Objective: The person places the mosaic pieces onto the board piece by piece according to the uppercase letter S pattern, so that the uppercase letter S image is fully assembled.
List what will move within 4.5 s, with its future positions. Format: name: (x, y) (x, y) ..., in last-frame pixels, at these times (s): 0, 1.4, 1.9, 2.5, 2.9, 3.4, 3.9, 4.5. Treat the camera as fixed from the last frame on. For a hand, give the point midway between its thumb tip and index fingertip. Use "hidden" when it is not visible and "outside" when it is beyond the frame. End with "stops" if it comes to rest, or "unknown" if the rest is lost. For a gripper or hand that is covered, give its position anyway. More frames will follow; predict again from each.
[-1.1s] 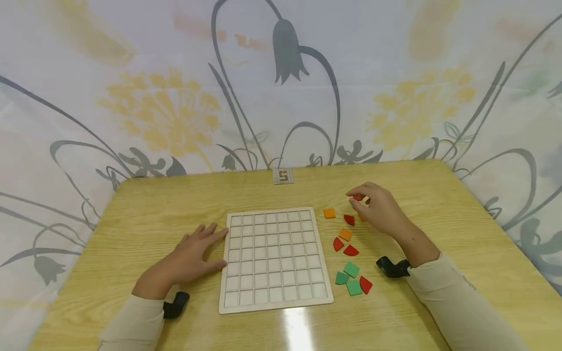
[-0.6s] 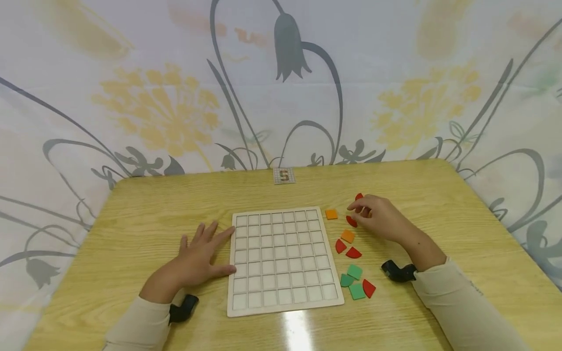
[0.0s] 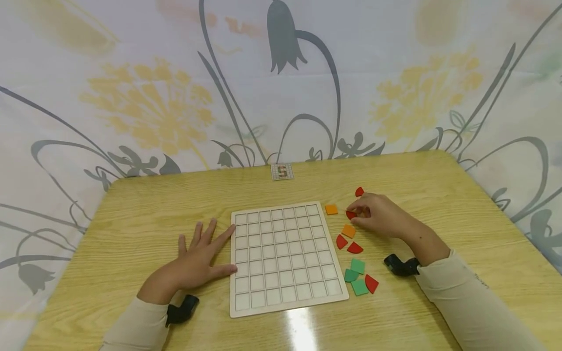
red quarter-circle mosaic piece: (350, 214) (350, 215) (350, 214) (352, 214) (351, 212) (338, 204) (323, 199) (303, 192)
right hand: (351, 217) (350, 217) (351, 218) (352, 218) (349, 215) (336, 206) (322, 201) (301, 192)

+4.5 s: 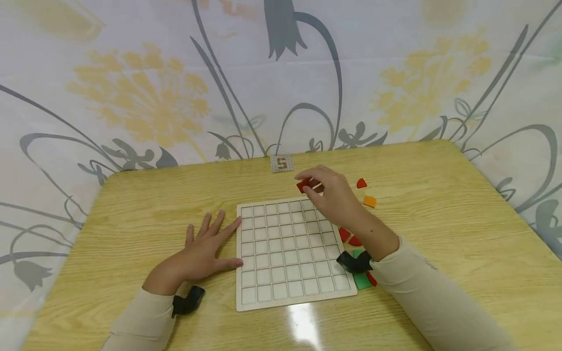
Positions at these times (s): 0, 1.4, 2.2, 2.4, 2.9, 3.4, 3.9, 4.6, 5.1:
red quarter-circle mosaic piece: (303, 185) (298, 213) (297, 214) stops
right hand: (301, 185) (299, 213) (297, 214) (297, 214) (297, 216) (296, 218) (296, 219) (310, 201) (335, 196)

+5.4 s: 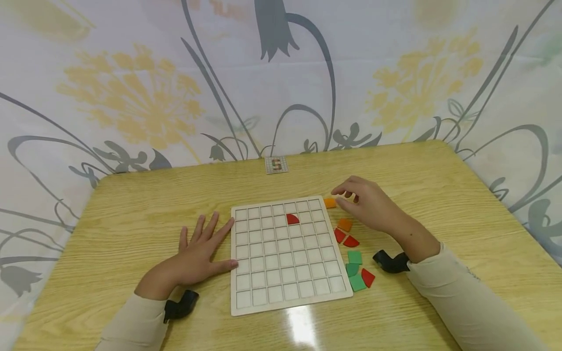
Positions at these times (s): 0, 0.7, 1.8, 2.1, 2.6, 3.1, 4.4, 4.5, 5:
orange square mosaic piece: (330, 203) (328, 202) (330, 204) (330, 204) (321, 196) (296, 199) (278, 217) stops
right hand: (335, 199) (329, 201) (330, 205) (331, 206) (322, 199) (298, 202) (277, 219) stops

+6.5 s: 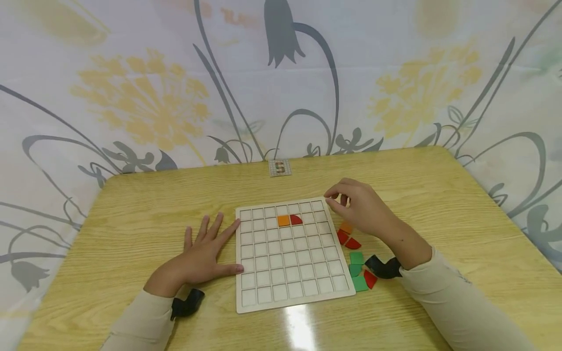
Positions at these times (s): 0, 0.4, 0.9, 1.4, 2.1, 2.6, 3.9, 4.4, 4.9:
red quarter-circle mosaic piece: (342, 237) (342, 237) (342, 237) (342, 236) (341, 232) (342, 231) (337, 217) (316, 205) (295, 199)
right hand: (327, 201) (334, 214) (341, 230) (343, 234) (342, 233) (344, 231) (338, 219) (318, 207) (297, 199)

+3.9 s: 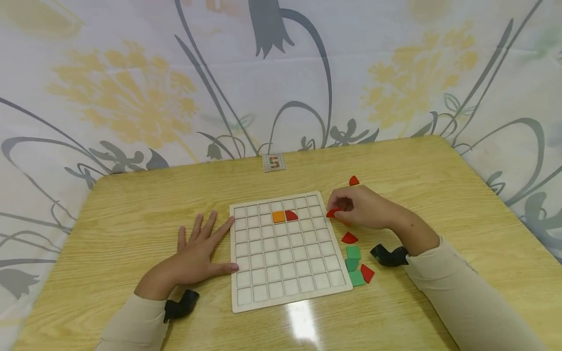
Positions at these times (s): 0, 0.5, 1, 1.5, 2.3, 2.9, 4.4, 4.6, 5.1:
red quarter-circle mosaic piece: (333, 213) (311, 201) (288, 195) (269, 194) (260, 203) (262, 214) (266, 220) stops
right hand: (334, 215) (313, 202) (291, 196) (271, 194) (263, 202) (265, 215) (266, 218) stops

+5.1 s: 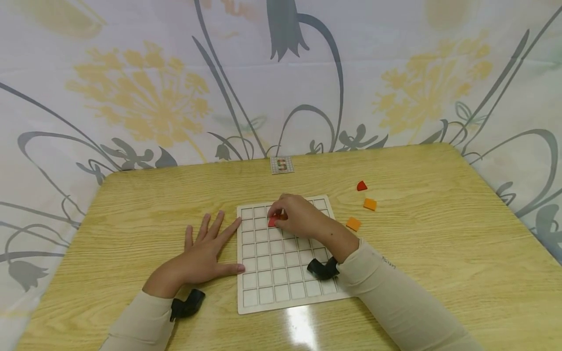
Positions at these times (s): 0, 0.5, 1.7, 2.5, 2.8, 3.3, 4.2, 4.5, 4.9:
right hand: (272, 223) (273, 222) (337, 183) (359, 182) (361, 190) (362, 200) (368, 205) (367, 205) (359, 200)

